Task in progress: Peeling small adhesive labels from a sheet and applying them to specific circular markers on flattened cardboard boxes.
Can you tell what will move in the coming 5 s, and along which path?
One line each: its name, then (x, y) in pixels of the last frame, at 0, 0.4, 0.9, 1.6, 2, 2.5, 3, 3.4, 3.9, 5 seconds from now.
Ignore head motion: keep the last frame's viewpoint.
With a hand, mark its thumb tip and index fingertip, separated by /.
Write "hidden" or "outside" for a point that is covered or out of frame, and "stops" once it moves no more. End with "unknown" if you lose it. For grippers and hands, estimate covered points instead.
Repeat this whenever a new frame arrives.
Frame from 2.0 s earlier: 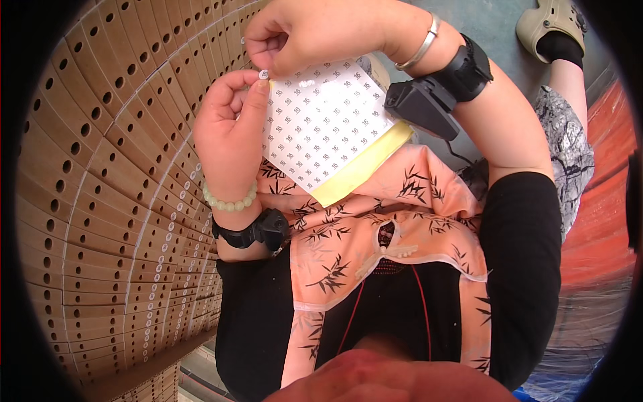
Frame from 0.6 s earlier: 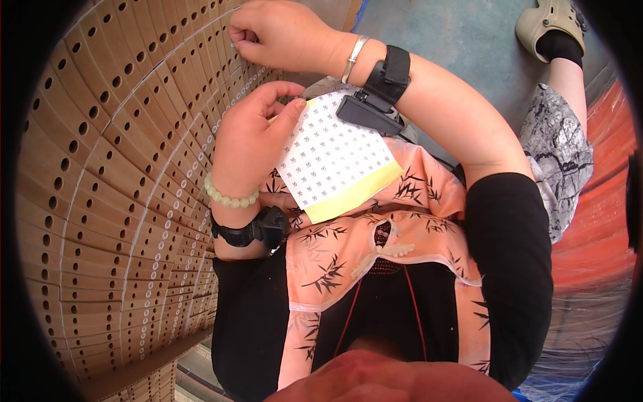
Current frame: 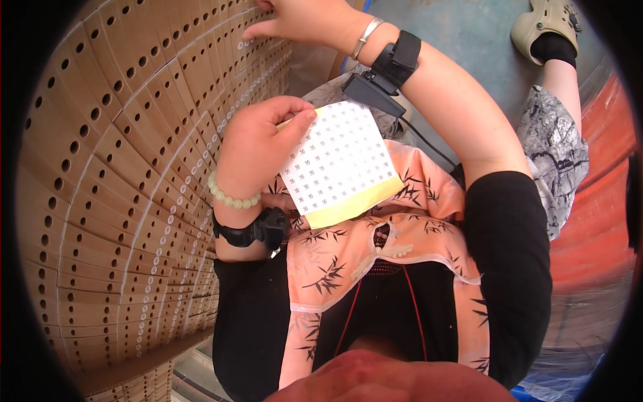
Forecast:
white label sheet with yellow backing: (339, 164) (357, 135) (338, 126) (346, 101) (359, 120) (355, 117) (372, 107) (375, 117) (347, 140) (356, 132)
left hand: (307, 116)/(306, 114) (326, 95)/(326, 87) (295, 99)/(289, 84) (302, 77)/(304, 67) (314, 80)/(315, 67) (300, 81)/(305, 68) (305, 67)/(309, 56) (313, 78)/(315, 60) (322, 83)/(323, 67) (318, 73)/(318, 60)
right hand: (255, 29)/(270, 5) (283, 45)/(311, 28) (329, 88)/(322, 70) (325, 42)/(319, 36) (332, 65)/(322, 61) (315, 62)/(300, 67) (317, 59)/(307, 63) (335, 57)/(323, 62) (342, 79)/(326, 75) (324, 67)/(326, 58)

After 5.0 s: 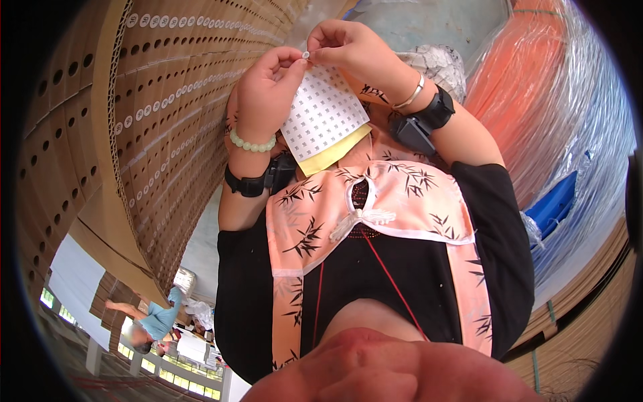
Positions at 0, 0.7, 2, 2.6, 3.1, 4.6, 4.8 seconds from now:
white label sheet with yellow backing: (323, 118) (316, 118) (267, 156) (267, 158) (262, 160) (292, 145) (287, 140)
small round white label: (305, 55) (291, 52) (280, 14) hidden hidden hidden hidden
left hand: (304, 62)/(303, 55) (287, 65)/(287, 55) (226, 122)/(230, 114) (226, 124)/(230, 118) (221, 125)/(227, 117) (265, 109)/(264, 105) (266, 104)/(262, 98)
right hand: (311, 56)/(311, 53) (297, 55)/(298, 56) (282, 13)/(287, 16) (281, 16)/(283, 19) (289, 11)/(303, 7) (285, 106)/(284, 100) (285, 98)/(282, 92)

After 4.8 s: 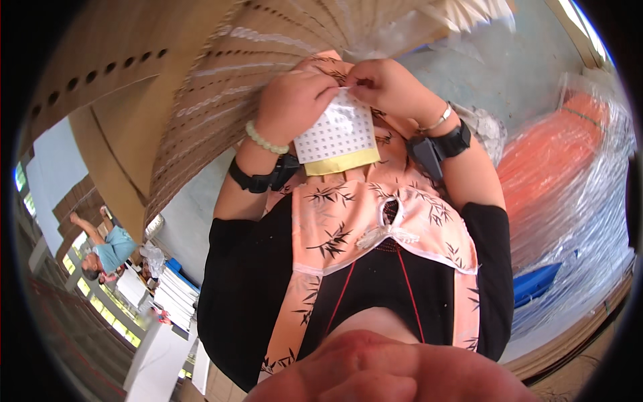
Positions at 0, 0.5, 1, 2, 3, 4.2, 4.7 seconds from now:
white label sheet with yellow backing: (337, 132) (345, 132) (347, 127) (346, 132) (321, 124) (303, 125) (305, 126)
left hand: (335, 91)/(333, 84) (347, 83)/(349, 79) (344, 78)/(347, 75) (343, 77)/(342, 72) (308, 75)/(311, 70) (289, 76)/(295, 73) (288, 74)/(296, 74)
right hand: (353, 94)/(351, 88) (362, 86)/(361, 78) (358, 81)/(357, 74) (353, 73)/(351, 66) (374, 23)/(374, 28) (365, 8)/(362, 9) (367, 8)/(364, 10)

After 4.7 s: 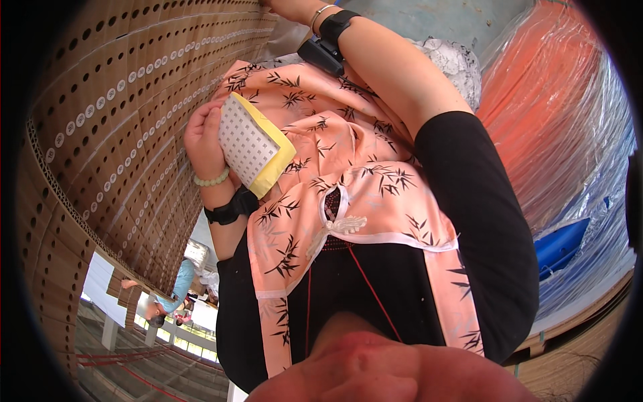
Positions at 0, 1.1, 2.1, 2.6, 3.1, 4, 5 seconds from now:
right hand: outside outside outside/(267, 2) outside/(269, 1) outside/(270, 1) outside (265, 1)/(267, 5)

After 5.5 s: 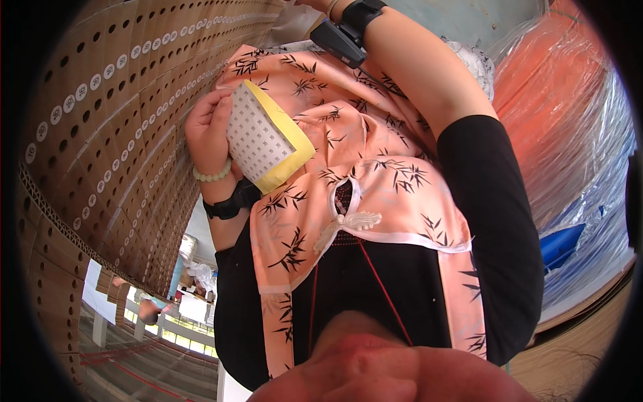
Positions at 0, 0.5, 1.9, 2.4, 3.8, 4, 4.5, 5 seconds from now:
white label sheet with yellow backing: (266, 136) (283, 129) (291, 118) (288, 117) (264, 136) (264, 135) (265, 135) hidden
left hand: (217, 102)/(222, 95) (249, 81)/(248, 72) (240, 69)/(241, 61) (236, 69)/(236, 56) (217, 98)/(222, 88) stops
right hand: outside (268, 76)/(262, 67) (252, 58)/(254, 52) (250, 52)/(253, 52) outside stops

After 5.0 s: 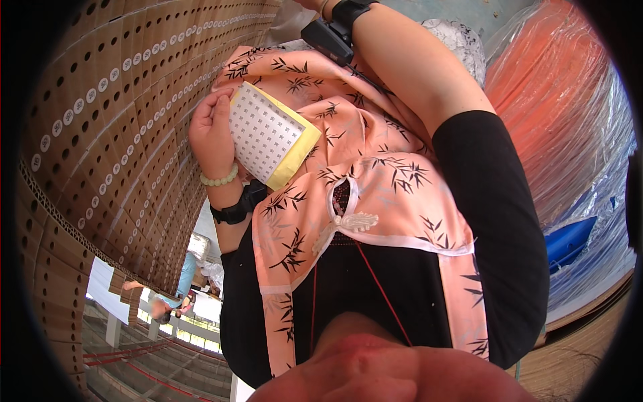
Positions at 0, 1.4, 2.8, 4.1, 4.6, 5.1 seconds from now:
right hand: outside (247, 73)/(250, 69) (244, 75)/(235, 67) outside outside outside

